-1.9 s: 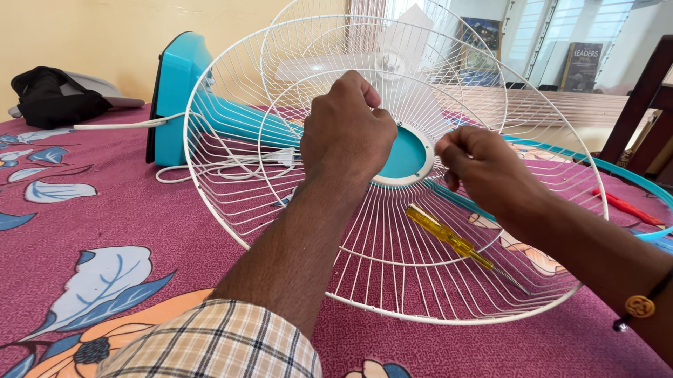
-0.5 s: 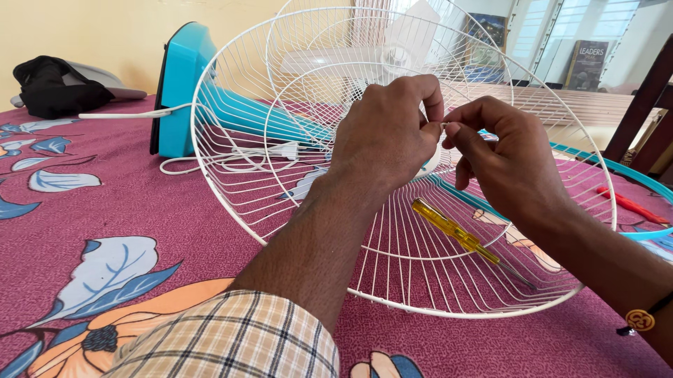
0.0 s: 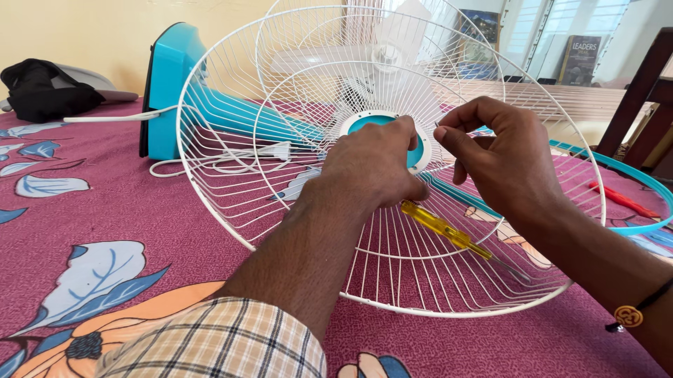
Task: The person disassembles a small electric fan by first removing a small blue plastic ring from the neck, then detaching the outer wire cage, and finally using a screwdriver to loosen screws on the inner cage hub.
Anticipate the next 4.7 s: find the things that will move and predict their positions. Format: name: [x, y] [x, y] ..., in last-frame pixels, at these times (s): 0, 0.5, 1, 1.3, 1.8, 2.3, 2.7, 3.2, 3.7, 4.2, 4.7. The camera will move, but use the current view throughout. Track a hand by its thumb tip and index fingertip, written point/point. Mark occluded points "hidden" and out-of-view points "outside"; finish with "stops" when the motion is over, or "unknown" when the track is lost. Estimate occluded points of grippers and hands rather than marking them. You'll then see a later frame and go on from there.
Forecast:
white wire fan guard with teal hub: [386, 144] [383, 146] [385, 135] [379, 120] [376, 119] [376, 119] [373, 122] [374, 116] [381, 122] [385, 125] [390, 126]
yellow-handled screwdriver: [461, 239] [461, 239] [461, 239] [461, 239] [461, 239] [461, 239] [461, 239] [461, 239] [461, 239] [430, 261] [466, 200]
small metal screw: [436, 124] [459, 114] [495, 155] [516, 179] [618, 174] hidden hidden hidden hidden hidden hidden
left hand: [421, 202]/[402, 151] [413, 201]/[390, 163] [414, 188]/[398, 163] [427, 167]/[402, 111] [480, 184]/[424, 116] [481, 179]/[422, 115] [479, 182]/[420, 118] [480, 179]/[402, 112] [429, 178]/[405, 137] [352, 126]/[338, 99] [414, 176]/[376, 149]
right hand: [441, 135]/[446, 134] [465, 125]/[468, 123] [548, 184]/[553, 185] [523, 194]/[527, 189] [620, 183]/[625, 178] [564, 212]/[563, 207] [564, 222]/[558, 215] [607, 180]/[600, 171] [434, 235]/[415, 212] [429, 269]/[413, 257] [458, 183]/[440, 179]

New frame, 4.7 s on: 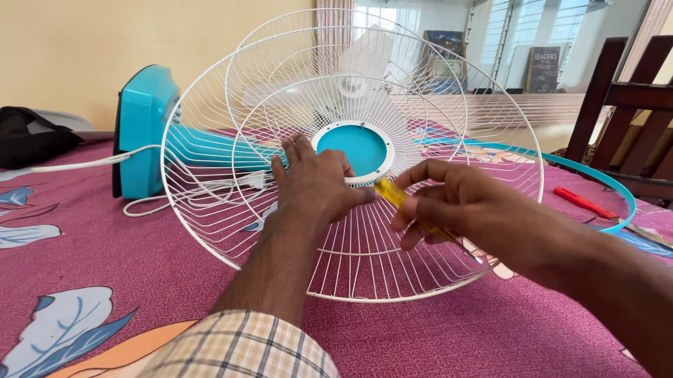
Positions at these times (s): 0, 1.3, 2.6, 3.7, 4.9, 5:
white wire fan guard with teal hub: [352, 152] [371, 162] [363, 178] stops
yellow-handled screwdriver: [426, 217] [431, 119] [417, 97] [409, 118] [403, 120] [402, 120]
left hand: [379, 198]/[342, 174] [390, 182]/[334, 122] [390, 216]/[326, 137] [381, 217]/[331, 144] stops
right hand: [412, 203]/[399, 199] [441, 102]/[454, 102] [426, 82]/[440, 76] [414, 99]/[434, 97] [397, 107]/[421, 101] [398, 109]/[421, 102]

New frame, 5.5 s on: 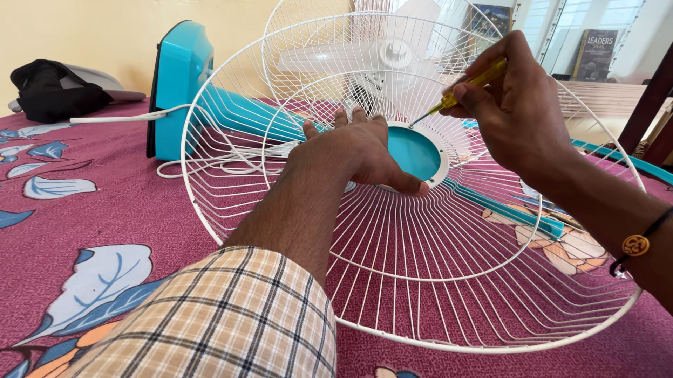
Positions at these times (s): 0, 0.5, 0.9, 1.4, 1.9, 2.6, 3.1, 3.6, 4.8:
white wire fan guard with teal hub: [405, 156] [403, 156] [401, 153] [400, 154] [398, 153] [393, 167] stops
yellow-handled screwdriver: [460, 92] [484, 81] [465, 90] [460, 92] [453, 87] [437, 92] [448, 94] [439, 89] [461, 91]
small metal screw: [410, 126] [409, 125] [410, 123] [410, 125] [407, 123] [401, 139] stops
left hand: [422, 197]/[370, 121] [420, 194]/[371, 124] [375, 105]/[346, 88] [324, 71]/[322, 69] [317, 58]/[321, 68] [313, 67]/[314, 81] [345, 96]/[307, 88] [344, 97]/[308, 91] [358, 102]/[326, 97]
right hand: [461, 85]/[475, 69] [490, 70]/[508, 64] [469, 74]/[489, 71] [458, 81]/[480, 72] [450, 79]/[472, 56] [432, 89]/[449, 66] [442, 85]/[470, 69] [434, 83]/[450, 63] [468, 72]/[484, 66]

